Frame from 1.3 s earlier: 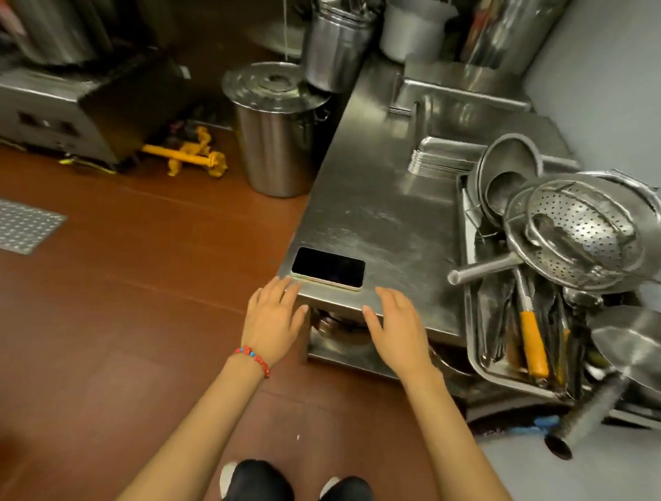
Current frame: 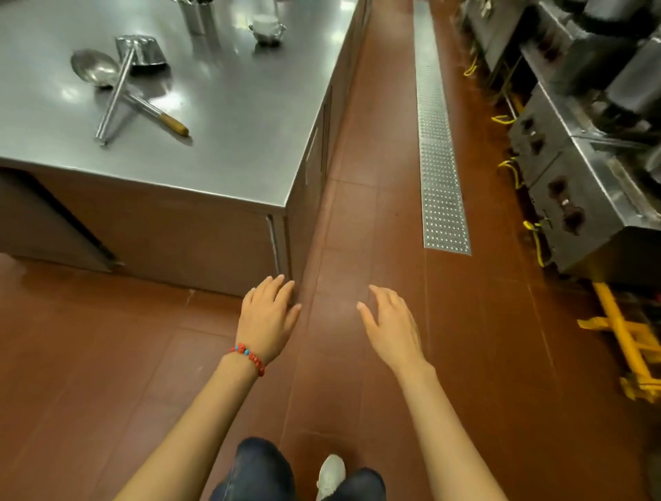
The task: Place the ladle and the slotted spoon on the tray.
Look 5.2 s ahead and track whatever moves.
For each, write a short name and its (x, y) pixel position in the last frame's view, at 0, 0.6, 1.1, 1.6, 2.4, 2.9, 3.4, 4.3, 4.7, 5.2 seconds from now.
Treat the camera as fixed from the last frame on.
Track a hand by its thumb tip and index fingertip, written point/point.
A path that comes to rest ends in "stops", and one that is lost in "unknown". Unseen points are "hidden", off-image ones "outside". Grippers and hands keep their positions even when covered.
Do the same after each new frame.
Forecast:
steel ladle with wooden handle: (126, 93) (126, 93) (126, 93) (126, 93) (128, 85) (121, 88) (118, 90) (229, 114) (264, 134) (271, 239)
long-handled all-steel dipper ladle: (123, 77) (123, 77) (123, 77) (123, 77) (124, 72) (113, 65) (112, 61) (205, 83) (271, 106) (318, 188)
left hand: (297, 304)/(289, 279) (146, 215)/(137, 200) (110, 147)/(99, 138) (100, 118)/(94, 118) (121, 114)/(120, 122) (102, 93)/(112, 103) (97, 88)/(103, 100) (174, 112)/(172, 127) (228, 133)/(220, 147) (272, 208)/(253, 219)
right hand: (361, 301)/(371, 282) (199, 196)/(210, 184) (163, 136)/(172, 131) (158, 109)/(163, 108) (168, 115)/(174, 125) (139, 106)/(142, 121) (133, 115)/(128, 130) (227, 158)/(211, 169) (254, 181)/(236, 188) (249, 289)/(233, 285)

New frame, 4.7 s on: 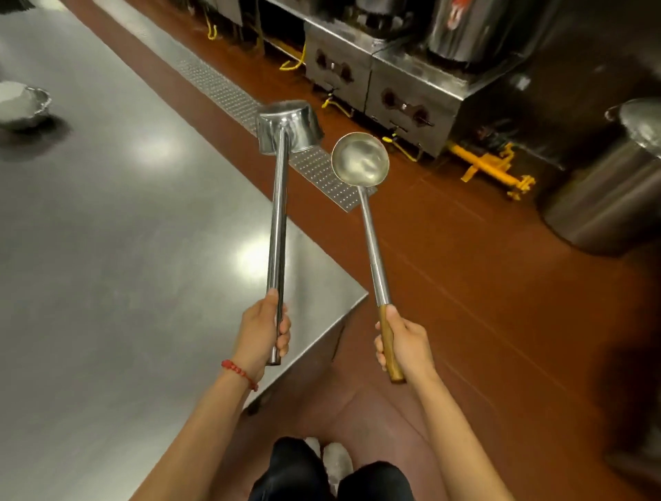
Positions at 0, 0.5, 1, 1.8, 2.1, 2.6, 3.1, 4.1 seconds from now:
steel ladle with wooden handle: (373, 251) (608, 338) outside outside hidden hidden hidden hidden
long-handled all-steel dipper ladle: (279, 212) (505, 255) outside outside outside hidden hidden hidden
left hand: (273, 288)/(286, 312) (453, 311)/(453, 340) outside outside outside outside outside outside
right hand: (386, 305)/(375, 332) (579, 397)/(547, 413) outside outside outside outside outside outside

